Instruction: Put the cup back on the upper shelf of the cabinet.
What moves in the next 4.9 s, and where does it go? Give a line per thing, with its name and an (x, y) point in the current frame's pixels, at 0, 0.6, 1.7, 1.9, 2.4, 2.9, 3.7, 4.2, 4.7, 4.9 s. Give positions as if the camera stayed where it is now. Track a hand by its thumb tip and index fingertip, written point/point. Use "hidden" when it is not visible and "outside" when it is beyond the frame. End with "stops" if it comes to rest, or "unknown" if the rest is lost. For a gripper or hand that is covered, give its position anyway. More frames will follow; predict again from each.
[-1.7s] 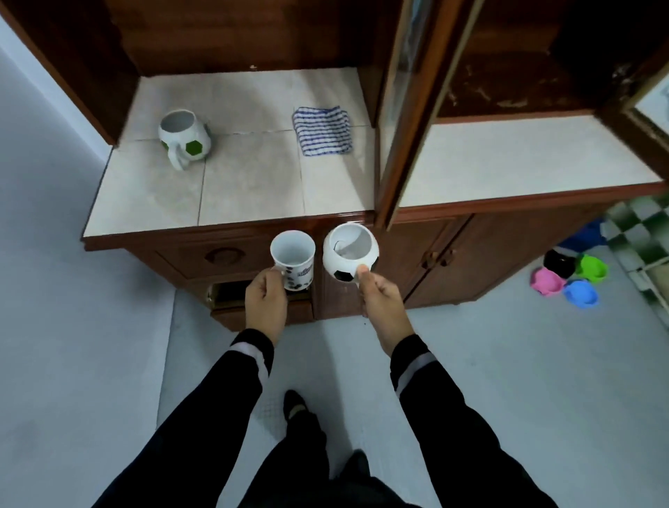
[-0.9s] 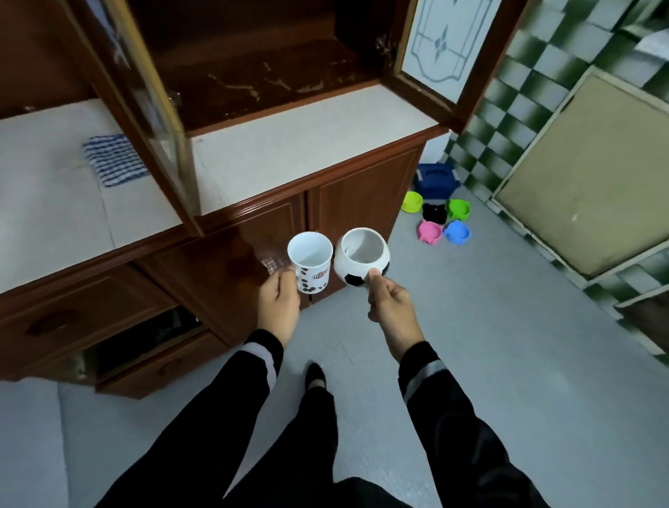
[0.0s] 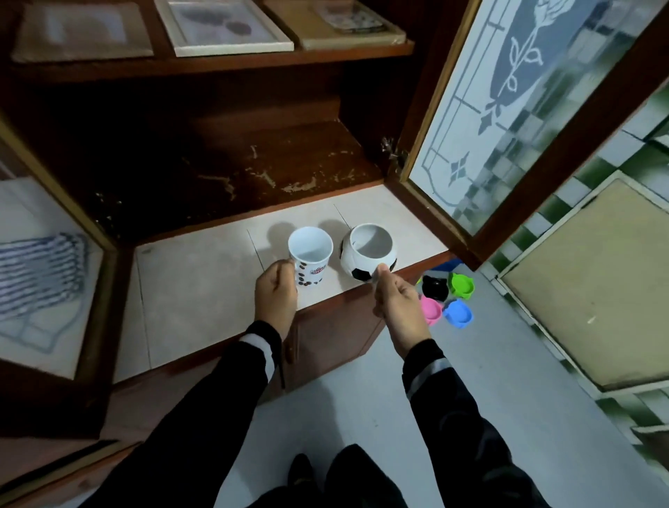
tall white printed mug: (310, 255) (295, 179) (276, 145) (275, 145) (278, 140) (274, 147) (268, 146) (264, 144) stops
black and white soccer ball mug: (368, 251) (340, 173) (320, 145) stops
left hand: (288, 264)/(296, 278) (277, 193)/(285, 200) (257, 161)/(267, 166) (256, 156)/(268, 164) (271, 145)/(259, 155) (288, 166)/(251, 155) (286, 168)/(236, 150) (276, 169)/(243, 145) (275, 168)/(243, 143) (275, 169)/(240, 149)
right hand: (382, 266)/(391, 291) (354, 176)/(363, 191) (334, 138)/(337, 148) (334, 138)/(335, 149) (337, 140)/(337, 150) (344, 132)/(353, 146) (313, 156)/(339, 136) stops

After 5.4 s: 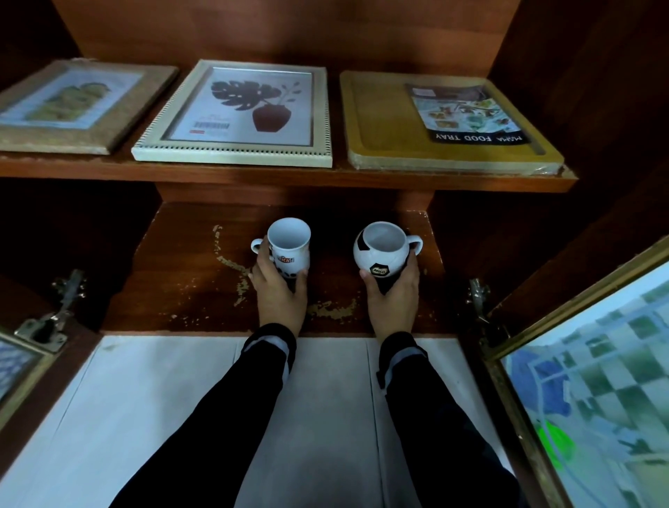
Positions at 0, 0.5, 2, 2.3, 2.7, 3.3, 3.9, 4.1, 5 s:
left hand: (303, 273)/(266, 241) (305, 273)/(267, 241) (295, 305)/(262, 263) (274, 351)/(257, 312) (199, 468)/(180, 411) outside unknown
right hand: (362, 270)/(409, 249) (363, 270)/(409, 249) (372, 287)/(416, 268) (327, 335)/(357, 296) (248, 435)/(274, 371) outside outside outside outside

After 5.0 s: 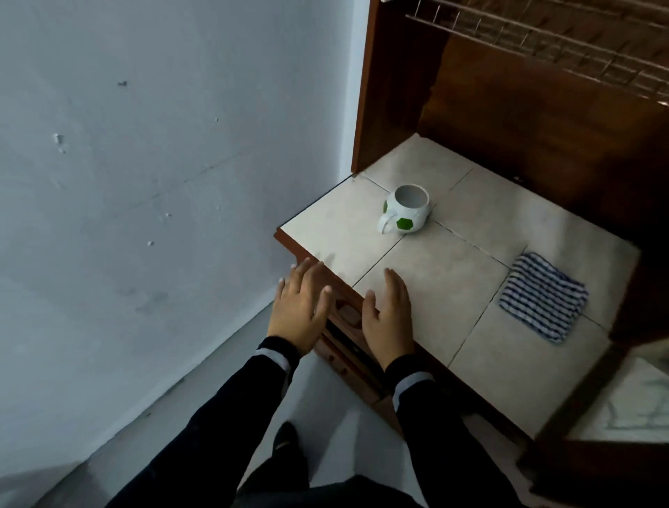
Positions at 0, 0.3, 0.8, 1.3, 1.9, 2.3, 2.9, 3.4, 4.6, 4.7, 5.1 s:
green and white soccer ball mug: (407, 208) (407, 208) (407, 208) (406, 209) (403, 217) (399, 252) (457, 422) outside outside outside outside
left hand: (326, 285)/(320, 264) (322, 249)/(321, 231) (346, 222)/(348, 209) (356, 216)/(360, 206) (354, 224)/(363, 220) (357, 236)/(372, 236) (412, 358)/(425, 358) outside outside outside outside
right hand: (369, 295)/(387, 271) (365, 263)/(384, 247) (388, 230)/(384, 234) (384, 211)/(373, 213) (401, 226)/(390, 241) (399, 271)/(374, 274) (451, 462)/(406, 446) outside outside outside outside

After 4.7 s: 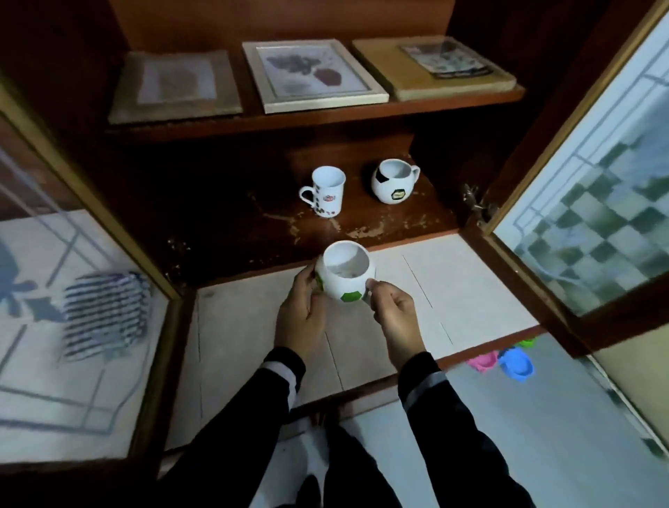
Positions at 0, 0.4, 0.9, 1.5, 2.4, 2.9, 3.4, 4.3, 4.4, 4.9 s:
green and white soccer ball mug: (345, 271) (295, 227) (248, 209) (231, 206) stops
left hand: (318, 292)/(317, 262) (294, 253)/(270, 226) (266, 226)/(225, 213) (252, 222)/(208, 212) (256, 219)/(192, 210) (255, 213)/(195, 207) (254, 213)/(195, 207) (338, 206)/(288, 176) (338, 204)/(286, 176) (339, 206)/(300, 187)
right hand: (370, 281)/(384, 305) (314, 228)/(319, 247) (269, 206)/(276, 222) (255, 204)/(263, 211) (281, 227)/(278, 220) (319, 212)/(347, 186) (318, 205)/(335, 189) (370, 201)/(407, 184) (373, 198)/(408, 183) (377, 192)/(410, 178)

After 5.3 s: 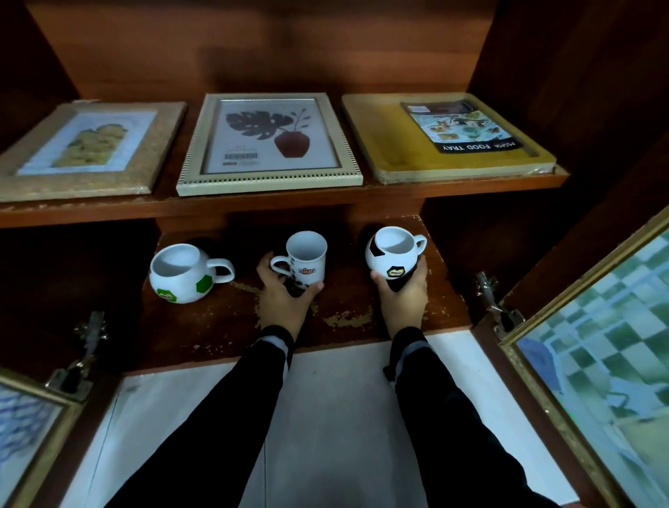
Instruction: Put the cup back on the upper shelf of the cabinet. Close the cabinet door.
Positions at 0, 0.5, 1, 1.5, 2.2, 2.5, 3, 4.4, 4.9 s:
left hand: (322, 286)/(274, 254) (296, 314)/(273, 283) (284, 384)/(276, 342) outside/(250, 445) outside outside unknown
right hand: (374, 272)/(422, 255) (365, 308)/(393, 287) (330, 379)/(344, 351) outside/(345, 436) outside outside unknown

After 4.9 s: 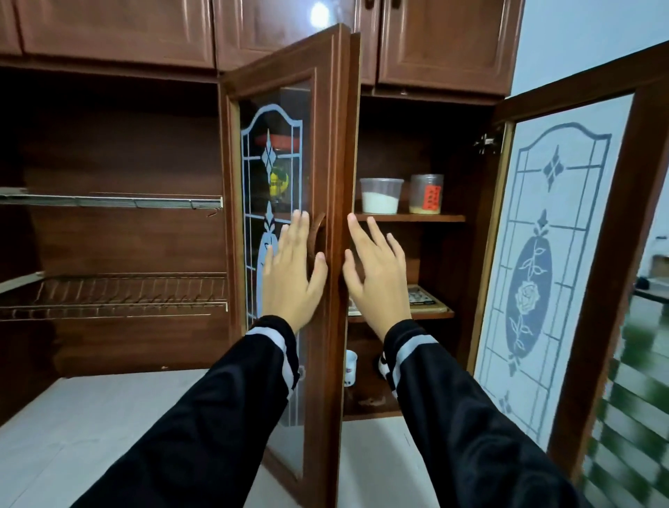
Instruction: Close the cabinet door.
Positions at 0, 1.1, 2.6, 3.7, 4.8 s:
left-hinged glass cabinet door: (287, 262) (299, 241) (313, 251) stops
right-hinged glass cabinet door: (544, 283) (544, 283) (532, 287) (476, 271) (428, 255)
left hand: (320, 251)/(302, 213) (359, 236)/(347, 208) (532, 275)/(525, 243) (506, 283)/(498, 244) (367, 274)/(363, 245)
right hand: (351, 252)/(355, 216) (371, 237)/(375, 210) (597, 273)/(611, 235) (518, 285)/(545, 243) (380, 280)/(389, 245)

